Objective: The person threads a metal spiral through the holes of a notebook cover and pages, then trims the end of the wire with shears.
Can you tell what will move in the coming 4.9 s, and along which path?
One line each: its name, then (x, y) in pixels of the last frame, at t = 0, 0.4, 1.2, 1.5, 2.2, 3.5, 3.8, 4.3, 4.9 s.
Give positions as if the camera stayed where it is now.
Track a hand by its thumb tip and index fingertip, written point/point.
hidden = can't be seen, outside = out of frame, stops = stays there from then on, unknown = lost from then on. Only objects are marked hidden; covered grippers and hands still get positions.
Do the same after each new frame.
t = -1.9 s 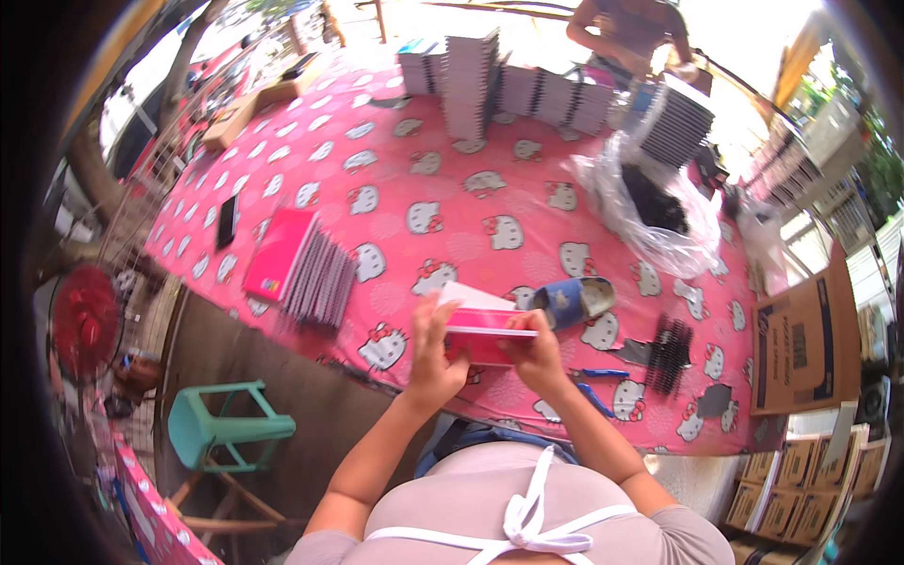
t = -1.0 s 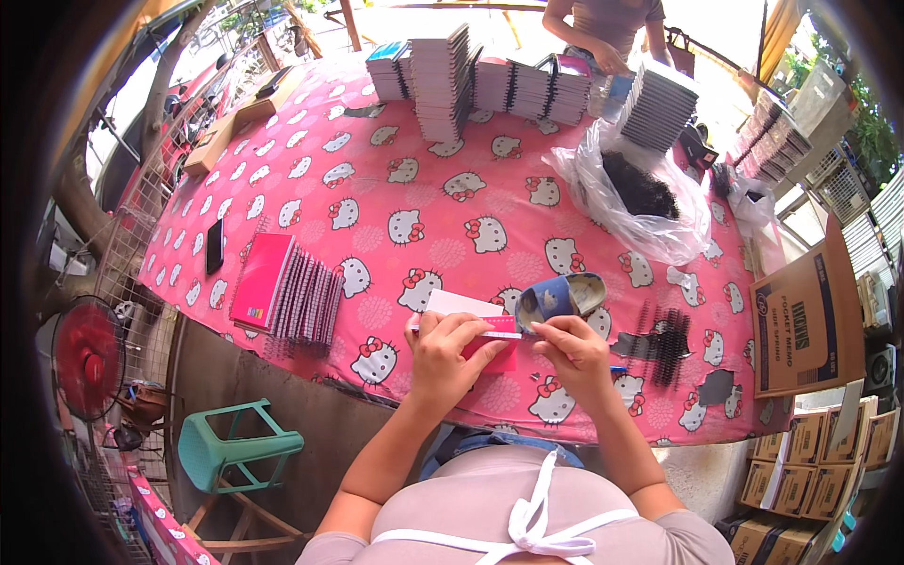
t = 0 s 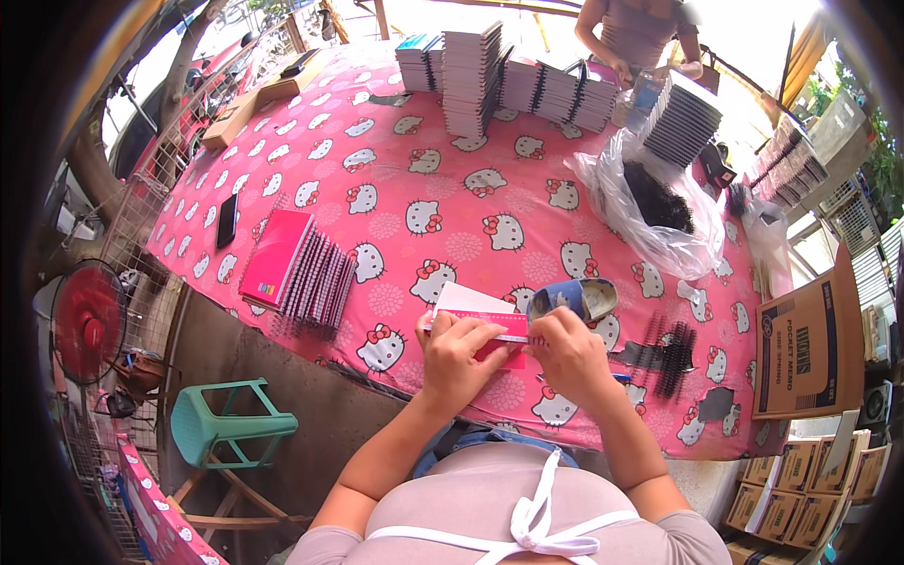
blue slipper: (572, 301) (570, 287) (588, 299) (545, 288) (545, 288) (610, 269) (536, 286) (519, 274) (547, 291)
blue-handled wire shears: (620, 379) (620, 379) (620, 379) (620, 379) (620, 379) (620, 379) (620, 379) (620, 379) (580, 391)
black metal spiral: (544, 342) (567, 359) (542, 333) (500, 324) (498, 326) (548, 339) (528, 332) (507, 326) (493, 327)
left hand: (505, 350)/(500, 333) (510, 350)/(504, 327) (479, 340)/(471, 324) (479, 330)/(470, 319) (485, 329)/(484, 321) (486, 334)/(484, 323) (487, 328)/(479, 312) (456, 323)/(454, 302) (495, 374)/(489, 367)
right hand: (529, 345)/(534, 336) (585, 309)/(591, 286) (557, 313)/(557, 279) (593, 293)/(602, 263) (492, 342)/(529, 267) (574, 293)/(579, 278) (554, 310)/(549, 279) (516, 298)/(514, 266) (582, 396)/(593, 359)

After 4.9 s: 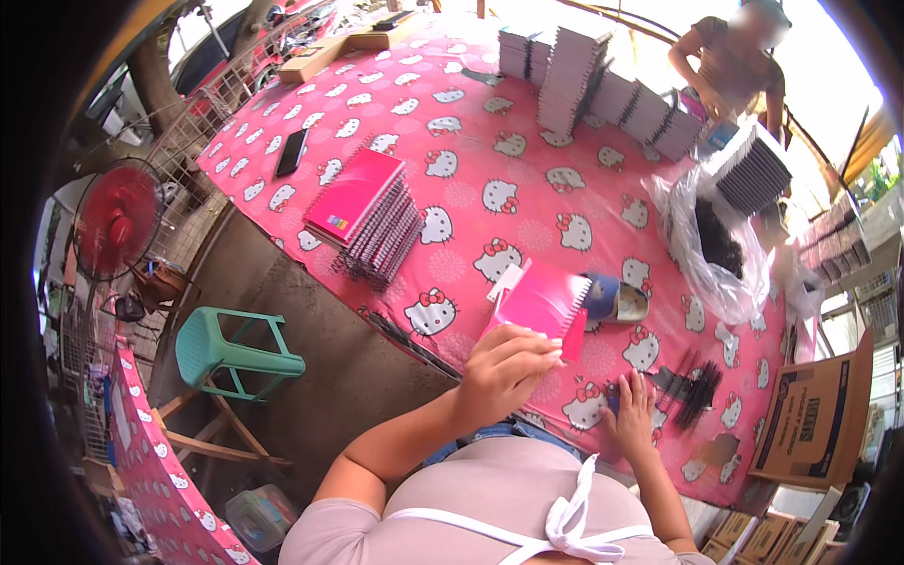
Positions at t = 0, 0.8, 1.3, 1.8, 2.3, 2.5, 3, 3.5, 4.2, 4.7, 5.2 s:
pink notebook: (540, 308) (541, 324) (420, 262) (344, 197) stops
pink notebook: (568, 339) (568, 339) (568, 339) (568, 339) (544, 331) (549, 331) (538, 317) (552, 313) (545, 318) (558, 315) (549, 316)
blue-handled wire shears: (613, 400) (556, 390) (623, 396) stops
black metal spiral: (571, 314) (563, 336) (420, 253) (317, 195) (328, 177) stops
black metal spiral: hidden hidden hidden hidden hidden hidden hidden (641, 344) (593, 344) (618, 353) (599, 348)
left hand: (552, 361)/(551, 353) (536, 354)/(538, 346) (388, 270)/(368, 241) (285, 210)/(316, 207) (267, 301)/(275, 282) (386, 270)/(397, 259) (527, 326)/(534, 291) (551, 332)/(553, 316) (555, 339)/(555, 321) (563, 336)/(567, 314) (560, 335)/(556, 306)
right hand: (606, 407)/(627, 373) (563, 395)/(561, 380) (460, 262)/(429, 220) (391, 144)/(391, 150) (575, 309)/(597, 306) (570, 331)/(586, 328) (537, 340)/(559, 325) (637, 351)/(645, 331) (583, 344)/(589, 328) (618, 317)/(628, 293) (620, 308)/(622, 291)

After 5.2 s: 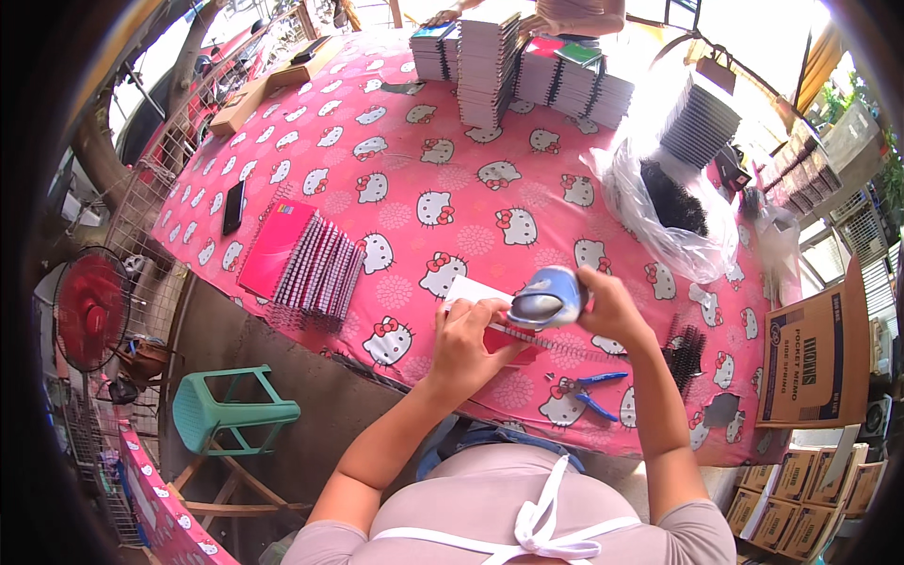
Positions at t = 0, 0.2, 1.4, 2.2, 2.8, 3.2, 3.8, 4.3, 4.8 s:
pink notebook: (497, 326) (487, 323) (486, 326) (275, 248) (268, 250) stops
pink notebook: (511, 347) (511, 347) (511, 347) (511, 347) (503, 336) (487, 342) (505, 324) (498, 331) (497, 336)
blue slipper: (548, 299) (533, 292) (566, 289) stops
blue-handled wire shears: (593, 391) (593, 391) (537, 387) (577, 384) (587, 399) stops
black metal spiral: (559, 347) (531, 339) (507, 330) (254, 233) (250, 239) stops
left hand: (515, 342)/(503, 315) (484, 328)/(472, 299) (485, 360)/(483, 354) (230, 251)/(226, 262) (233, 300)/(225, 276) (493, 340)/(507, 330) (510, 326)/(511, 308) (511, 333)/(509, 325) (513, 338)/(511, 324)
right hand: (576, 299)/(576, 280) (557, 310)/(556, 277) (529, 396)/(544, 362) (575, 378)/(591, 362) (551, 324)/(561, 315) (597, 323)/(612, 312) (525, 377)/(547, 312) (553, 339)/(552, 319) (548, 335)/(550, 323)

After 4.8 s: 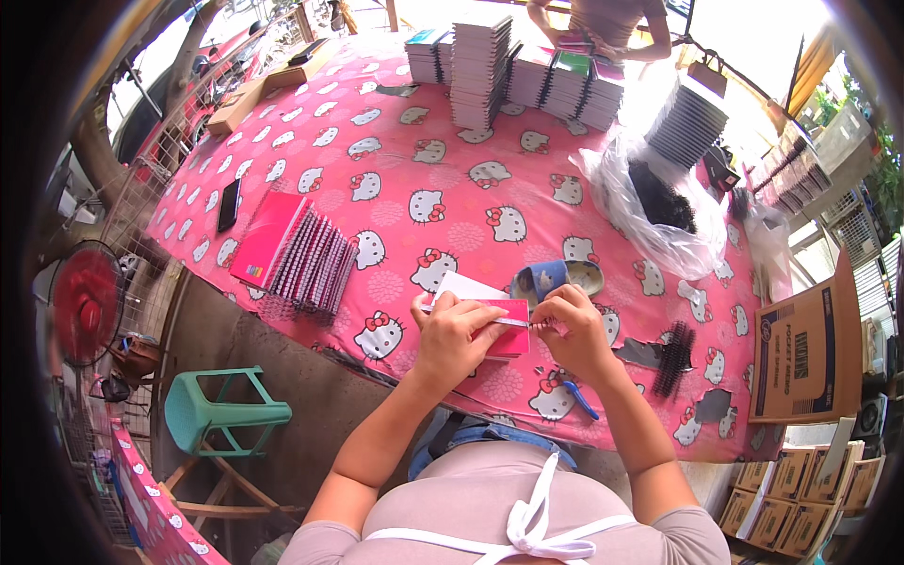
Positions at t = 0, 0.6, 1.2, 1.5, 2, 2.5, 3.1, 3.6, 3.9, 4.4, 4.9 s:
pink notebook: (486, 316) (486, 320) (492, 324) (479, 322) (477, 326) (487, 330) (492, 320) (283, 211) (289, 244) (270, 240) (269, 237)
blue slipper: (557, 281) (551, 286) (612, 323) (545, 296) (523, 281) (580, 292) (567, 297) stops
blue-handled wire shears: (578, 394) (578, 394) (578, 394) (578, 394) (578, 394) (578, 394) (531, 381) (581, 372) (583, 385) stops
black metal spiral: (545, 326) (560, 333) (548, 336) (534, 340) (519, 335) (509, 324) (513, 330) (257, 181) (255, 199) (253, 226) (251, 232)
left hand: (503, 329)/(500, 315) (503, 334)/(499, 319) (511, 341)/(505, 321) (504, 332)/(503, 299) (458, 314)/(457, 293) (470, 323)/(462, 311) (498, 360)/(493, 348) (222, 232)/(223, 257) (278, 255)/(257, 254) (212, 269)/(230, 243) (215, 258)/(248, 246)
right hand: (537, 326)/(539, 315) (557, 301)/(557, 288) (571, 317)/(567, 290) (567, 307)/(563, 278) (536, 295)/(536, 269) (593, 315)/(608, 280) (531, 397)/(542, 360) (578, 386)/(593, 360) (504, 322)/(527, 267) (295, 200)/(304, 176) (292, 176)/(309, 174)

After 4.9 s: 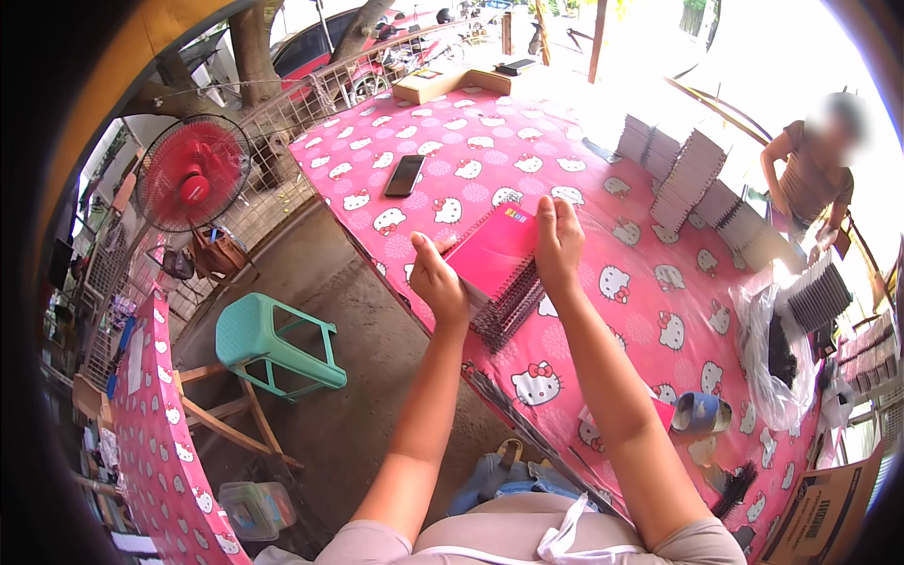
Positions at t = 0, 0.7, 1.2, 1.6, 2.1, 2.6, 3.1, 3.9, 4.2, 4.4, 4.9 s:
pink notebook: (658, 415) (656, 415) (622, 391) (626, 408) (627, 409) (635, 415) (663, 407) (600, 405) stops
left hand: (415, 235)/(450, 241) (623, 384)/(627, 351) (656, 401)/(662, 392) (660, 402)/(659, 402) (662, 401)/(662, 401) (661, 415)/(661, 409) (659, 416)/(658, 410) (662, 417)/(664, 413) stops
right hand: (539, 204)/(548, 209) (677, 411)/(685, 399) (665, 395)/(675, 378) (668, 396)/(676, 380) (670, 395)/(675, 381) (696, 415)/(700, 402) (751, 464)/(758, 459) (680, 422)/(678, 413) (676, 414)/(674, 406) (679, 419)/(678, 412) (681, 412)/(683, 409)

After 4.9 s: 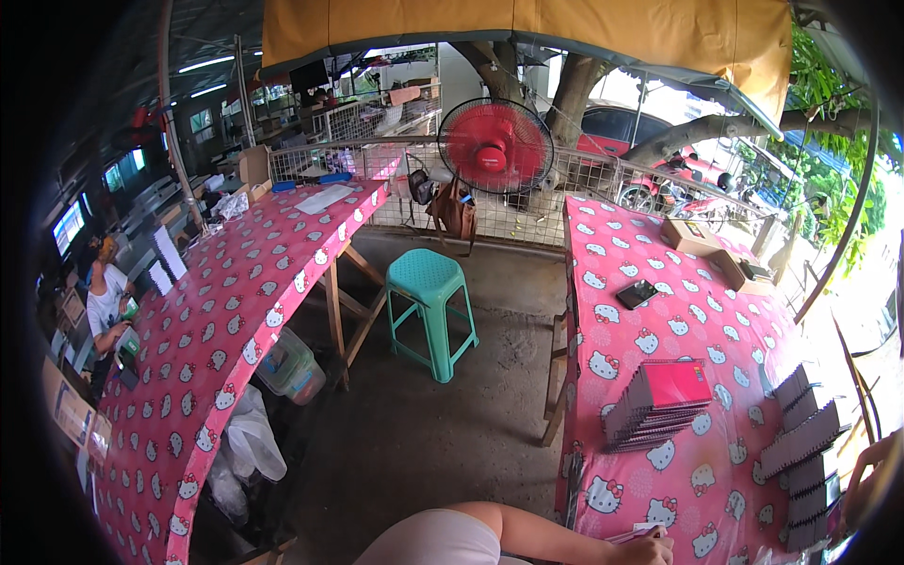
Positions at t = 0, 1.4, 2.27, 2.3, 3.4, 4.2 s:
pink notebook: (636, 535) (648, 550) (638, 536) (641, 536) (652, 558) (641, 555)
left hand: outside outside outside outside (660, 553)/(669, 547) (643, 546)/(660, 541)
right hand: outside outside outside outside outside (653, 549)/(668, 545)

